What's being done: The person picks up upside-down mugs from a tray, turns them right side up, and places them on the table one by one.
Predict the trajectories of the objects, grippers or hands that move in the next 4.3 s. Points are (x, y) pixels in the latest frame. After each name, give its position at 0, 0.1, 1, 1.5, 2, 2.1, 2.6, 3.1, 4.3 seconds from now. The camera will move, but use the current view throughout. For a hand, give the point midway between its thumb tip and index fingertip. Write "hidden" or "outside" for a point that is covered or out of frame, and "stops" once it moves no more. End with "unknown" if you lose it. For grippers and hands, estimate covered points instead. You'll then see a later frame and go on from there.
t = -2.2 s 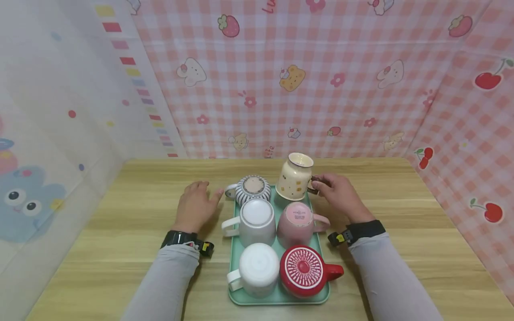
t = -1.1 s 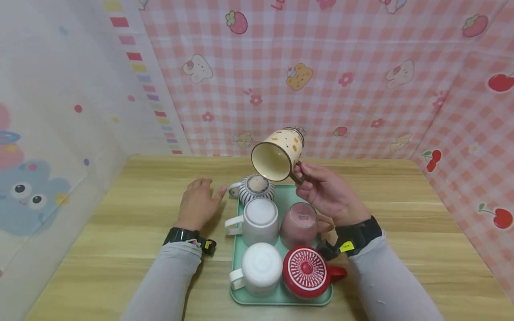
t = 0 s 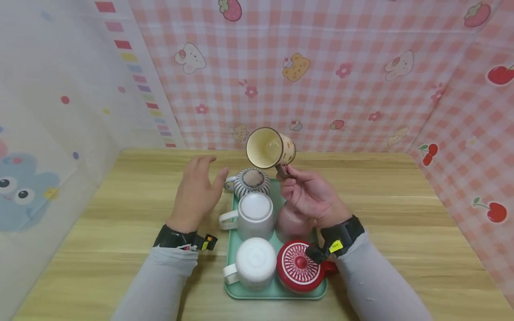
cream patterned mug with brown handle: (270, 148) (270, 147) (278, 144) (277, 146) (279, 149) (279, 149) (277, 151) (256, 144) (205, 152)
left hand: (223, 165) (231, 167) (277, 171) (278, 171) (274, 172) (273, 172) (267, 171) (250, 164) (204, 162)
right hand: (283, 166) (282, 166) (279, 172) (276, 174) (273, 179) (273, 180) (268, 190) (273, 184) (307, 179)

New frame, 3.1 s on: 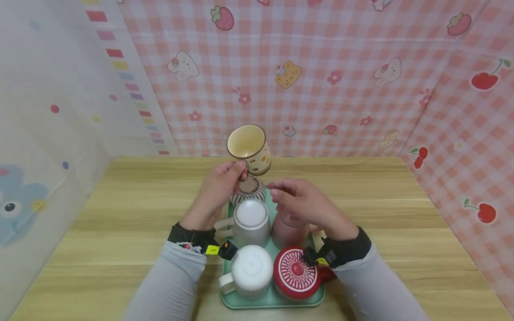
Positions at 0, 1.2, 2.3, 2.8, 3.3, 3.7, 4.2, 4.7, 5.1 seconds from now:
cream patterned mug with brown handle: (250, 150) (199, 158) stops
left hand: (244, 170) (198, 169) (199, 167) (197, 164) (210, 160) (229, 178) (231, 190) stops
right hand: (267, 190) (302, 184) stops

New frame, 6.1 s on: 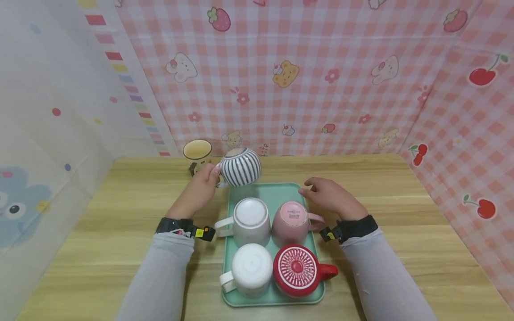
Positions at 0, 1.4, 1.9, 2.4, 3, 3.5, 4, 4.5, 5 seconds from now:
gray and white striped mug: (240, 168) (262, 154) (271, 155) (273, 152) (263, 156) (259, 160) (259, 157) (249, 143) (238, 138)
left hand: (220, 171) (242, 170) (250, 172) (262, 177) (268, 187) (270, 192) (267, 188) (238, 182) (221, 192)
right hand: (298, 186) (296, 183) (268, 196) (267, 188) (268, 186) (268, 186) (268, 179) (255, 160) (240, 146)

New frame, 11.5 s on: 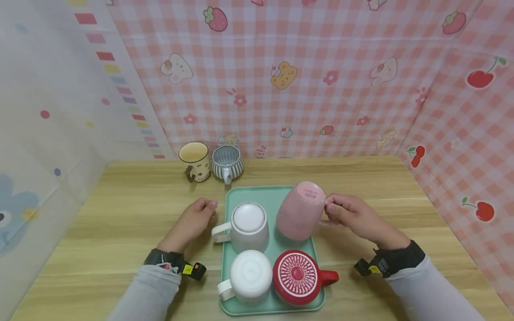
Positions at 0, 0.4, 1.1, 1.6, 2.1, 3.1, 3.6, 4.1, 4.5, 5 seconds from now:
pink mug: (300, 210) (302, 202) (290, 185) (282, 177) (276, 173) (273, 155) (277, 151) (277, 165) (280, 169) (280, 168)
left hand: (217, 203) (218, 203) (218, 203) (218, 203) (229, 196) (277, 190) (276, 184) (273, 181) (272, 182) (272, 178)
right hand: (322, 209) (327, 203) (313, 192) (303, 186) (298, 181) (289, 177) (283, 179) (269, 191) stops

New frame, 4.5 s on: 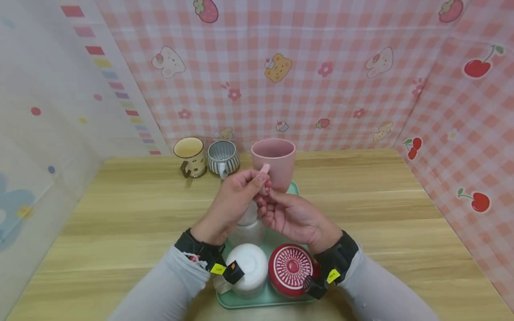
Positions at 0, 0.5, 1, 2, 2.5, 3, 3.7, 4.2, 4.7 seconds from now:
pink mug: (274, 163) (275, 163) (264, 156) (255, 149) stops
left hand: (267, 177) (266, 173) (253, 155) (254, 148) (254, 150) (254, 154) (254, 161) stops
right hand: (261, 188) (262, 188) (294, 174) (308, 180) stops

